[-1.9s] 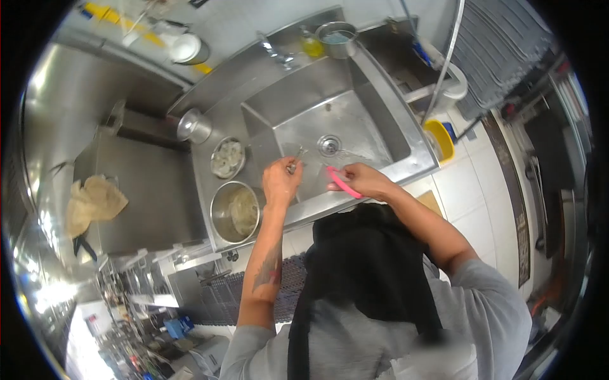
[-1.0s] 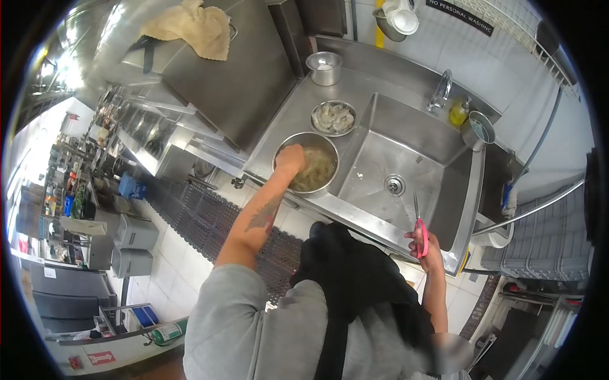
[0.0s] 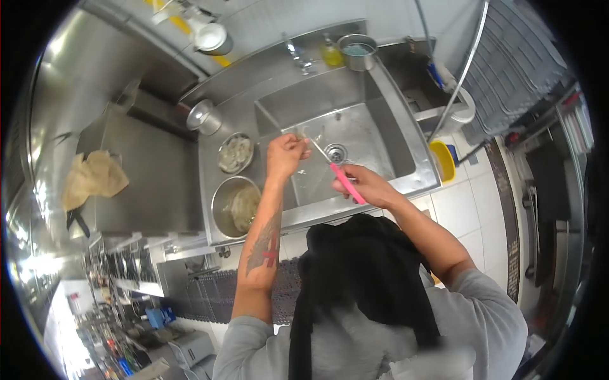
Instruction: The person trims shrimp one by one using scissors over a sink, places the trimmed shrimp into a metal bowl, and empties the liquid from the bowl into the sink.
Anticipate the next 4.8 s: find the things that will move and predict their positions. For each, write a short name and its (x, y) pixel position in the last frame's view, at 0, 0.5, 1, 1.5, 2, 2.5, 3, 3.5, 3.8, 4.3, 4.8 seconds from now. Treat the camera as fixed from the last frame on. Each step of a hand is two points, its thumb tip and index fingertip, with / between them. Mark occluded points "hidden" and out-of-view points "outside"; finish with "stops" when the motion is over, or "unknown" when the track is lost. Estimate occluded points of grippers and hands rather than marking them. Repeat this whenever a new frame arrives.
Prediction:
pink-handled scissors: (337, 171) (343, 174) (346, 176) (342, 181) (345, 180) (341, 180) (361, 171) (391, 197) (403, 196) (372, 180) (378, 170)
raw shrimp: (299, 139) (317, 152) (315, 157) (312, 158) (314, 161) (308, 166) (265, 157) hidden hidden hidden hidden
left hand: (306, 140)/(304, 143) (317, 155)/(314, 151) (316, 160)/(313, 153) (318, 160)/(312, 158) (316, 164)/(313, 158) (311, 169)/(310, 162) (267, 157)/(263, 153) (210, 146)/(213, 154) (237, 194)/(235, 198) (257, 210)/(253, 210) (221, 169)/(224, 169)
right hand: (332, 184)/(339, 185) (337, 187)/(351, 188) (339, 183)/(344, 190) (335, 204)/(354, 190) (337, 191)/(344, 195) (335, 186)/(340, 196) (357, 182)/(372, 187) (387, 212)/(404, 203) (394, 214)/(407, 198) (370, 201)/(385, 181) (370, 190)/(387, 177)

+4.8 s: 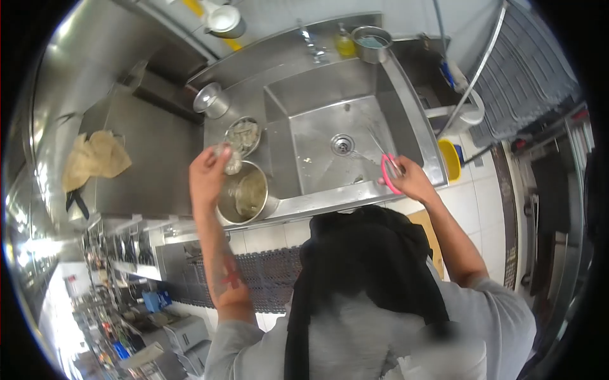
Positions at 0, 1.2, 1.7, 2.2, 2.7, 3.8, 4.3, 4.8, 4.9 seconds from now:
pink-handled scissors: (388, 162) (346, 175) (351, 171) (357, 174) (354, 171) (361, 174) (350, 183) (341, 179) (346, 177)
raw shrimp: (231, 160) (322, 141) (330, 151) (323, 153) (324, 151) hidden hidden hidden hidden
left hand: (229, 152)/(231, 151) (323, 145)/(314, 139) (330, 153)/(324, 147) (328, 153)/(318, 148) (327, 155)/(319, 149) (250, 186)/(248, 184) (259, 204)/(256, 194) (268, 198)/(270, 199) (270, 192)/(271, 190)
right hand: (379, 183)/(396, 170) (340, 197)/(356, 192) (345, 189)/(360, 188) (350, 197)/(368, 182) (349, 187)/(362, 188) (360, 184)/(365, 188) (351, 191)/(354, 192) (342, 187)/(346, 189) (346, 184)/(350, 186)

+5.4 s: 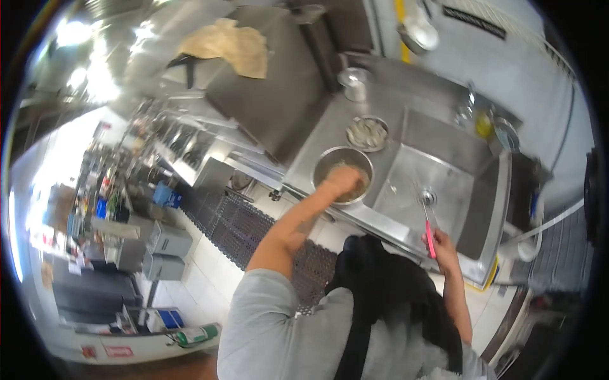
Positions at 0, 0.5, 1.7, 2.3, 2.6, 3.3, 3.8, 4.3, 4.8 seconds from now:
pink-handled scissors: (428, 228) (436, 234) (414, 221) (449, 226) (453, 240) (441, 226) (442, 227) (441, 231) (446, 234)
left hand: (356, 187)/(357, 183) (345, 168)/(341, 165) (350, 180)/(349, 178) (427, 163)/(427, 156) (433, 197)/(427, 194) (433, 200)/(434, 192) (435, 200)/(430, 193) (433, 209)/(432, 202) (429, 207)/(429, 200)
right hand: (423, 236)/(425, 239) (429, 239)/(431, 246) (412, 224)/(414, 228) (443, 229)/(442, 230) (446, 245)/(441, 242) (432, 231)/(435, 239) (428, 240)/(441, 239) (432, 236)/(434, 247) (436, 239)/(441, 246)

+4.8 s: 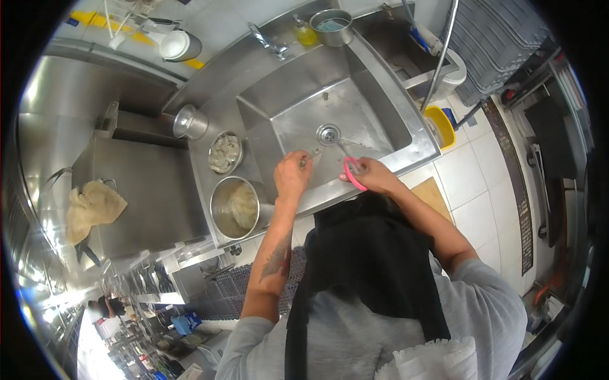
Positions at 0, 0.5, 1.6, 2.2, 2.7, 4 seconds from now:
pink-handled scissors: (349, 162) (361, 172) (367, 162) (333, 167) (306, 170) (354, 179)
raw shrimp: (310, 156) (212, 163) hidden hidden hidden hidden
left hand: (310, 161)/(304, 155) (212, 161)/(207, 164) (216, 195)/(213, 197) (203, 150)/(202, 149) (192, 138)/(190, 139) (235, 204)/(236, 204)
right hand: (341, 179)/(358, 174) (359, 195)/(377, 176) (368, 185)/(382, 166) (330, 172)/(344, 165) (304, 192)/(318, 173) (357, 204)/(370, 183)

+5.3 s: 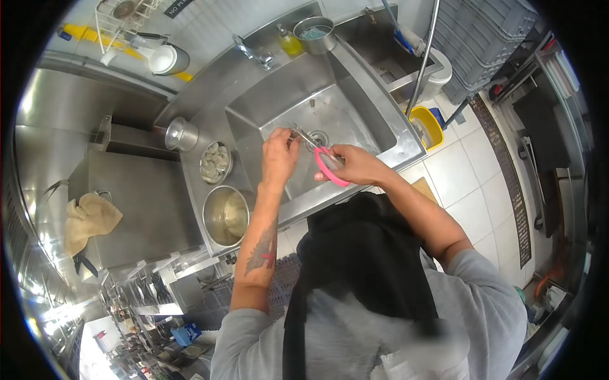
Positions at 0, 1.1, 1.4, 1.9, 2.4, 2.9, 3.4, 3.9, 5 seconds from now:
pink-handled scissors: (322, 155) (325, 170) (329, 168) (363, 165) (361, 170) (346, 163) (333, 159) (317, 155) (317, 162)
raw shrimp: (295, 134) (298, 152) (303, 157) (197, 172) hidden hidden hidden hidden hidden
raw shrimp: hidden hidden hidden hidden hidden (229, 213) (234, 146) (281, 130) (287, 143)
left hand: (297, 138)/(295, 133) (300, 157)/(296, 152) (305, 161)/(301, 155) (196, 171)/(194, 177) (225, 215)/(221, 214) (227, 216)/(226, 210) (241, 144)/(245, 145) (288, 129)/(289, 132) (293, 145)/(287, 147)
right hand: (317, 177)/(336, 164) (320, 185)/(332, 182) (322, 179)/(331, 181) (361, 178)/(373, 169) (359, 185)/(372, 178) (349, 178)/(358, 168) (331, 179)/(338, 167) (311, 171)/(323, 169) (313, 191)/(331, 169)

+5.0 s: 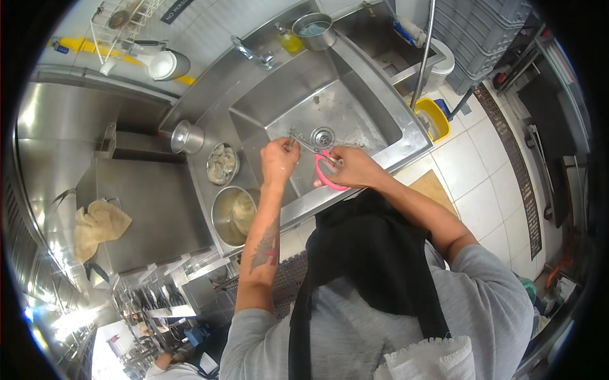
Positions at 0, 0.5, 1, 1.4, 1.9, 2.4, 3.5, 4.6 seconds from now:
pink-handled scissors: (323, 159) (332, 160) (353, 159) (336, 175) (346, 184) (337, 192) (321, 164) (308, 157)
raw shrimp: (291, 141) (288, 153) (213, 160) (196, 174) hidden hidden hidden hidden
raw shrimp: hidden hidden hidden hidden hidden hidden (252, 167) (282, 154)
left hand: (297, 143)/(292, 145) (293, 152)/(288, 150) (215, 160)/(212, 162) (192, 176)/(190, 174) (244, 216)/(244, 213) (223, 207)/(220, 205) (240, 166)/(239, 166) (280, 155)/(277, 154)
right hand: (319, 187)/(337, 164) (324, 169)/(335, 175) (351, 180)/(367, 157) (332, 193)/(350, 177) (340, 185)/(346, 193) (328, 196)/(340, 203) (309, 182)/(318, 177) (304, 179)/(325, 169)

